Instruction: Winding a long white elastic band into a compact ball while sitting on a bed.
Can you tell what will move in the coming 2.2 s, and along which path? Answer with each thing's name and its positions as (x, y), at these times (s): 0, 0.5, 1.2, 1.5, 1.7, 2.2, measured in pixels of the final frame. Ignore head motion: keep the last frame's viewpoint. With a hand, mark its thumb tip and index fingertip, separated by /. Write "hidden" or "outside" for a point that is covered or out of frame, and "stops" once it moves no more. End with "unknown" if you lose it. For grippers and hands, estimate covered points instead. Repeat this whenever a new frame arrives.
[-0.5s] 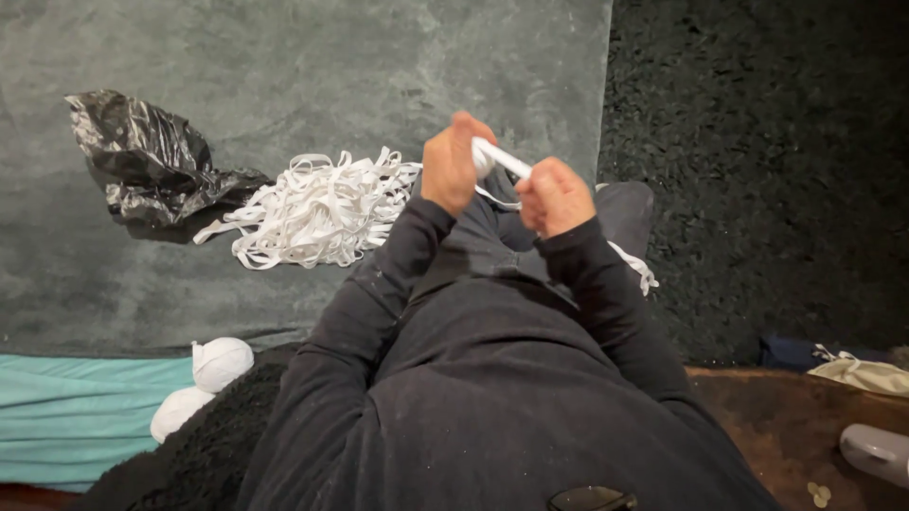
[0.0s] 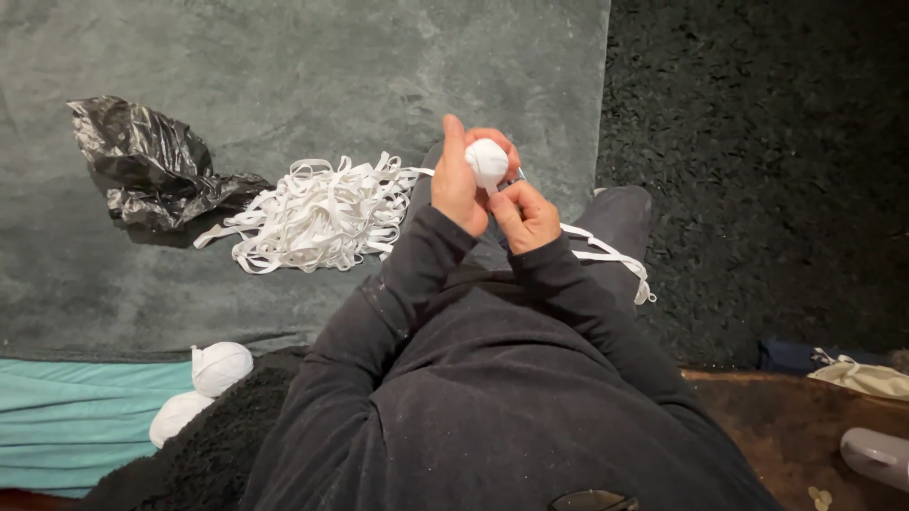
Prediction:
white elastic band ball: (486, 160) (498, 185) (508, 194) (507, 194) (505, 194) (478, 161)
left hand: (446, 119)/(503, 144) (455, 138)/(525, 167) (487, 179)/(532, 153) (515, 199)/(526, 201) (500, 179)/(520, 185) (432, 120)/(493, 150)
right hand: (496, 194)/(493, 204) (504, 209)/(541, 165) (496, 210)/(501, 177) (507, 207)/(512, 216) (507, 190)/(503, 198) (511, 195)/(499, 209)

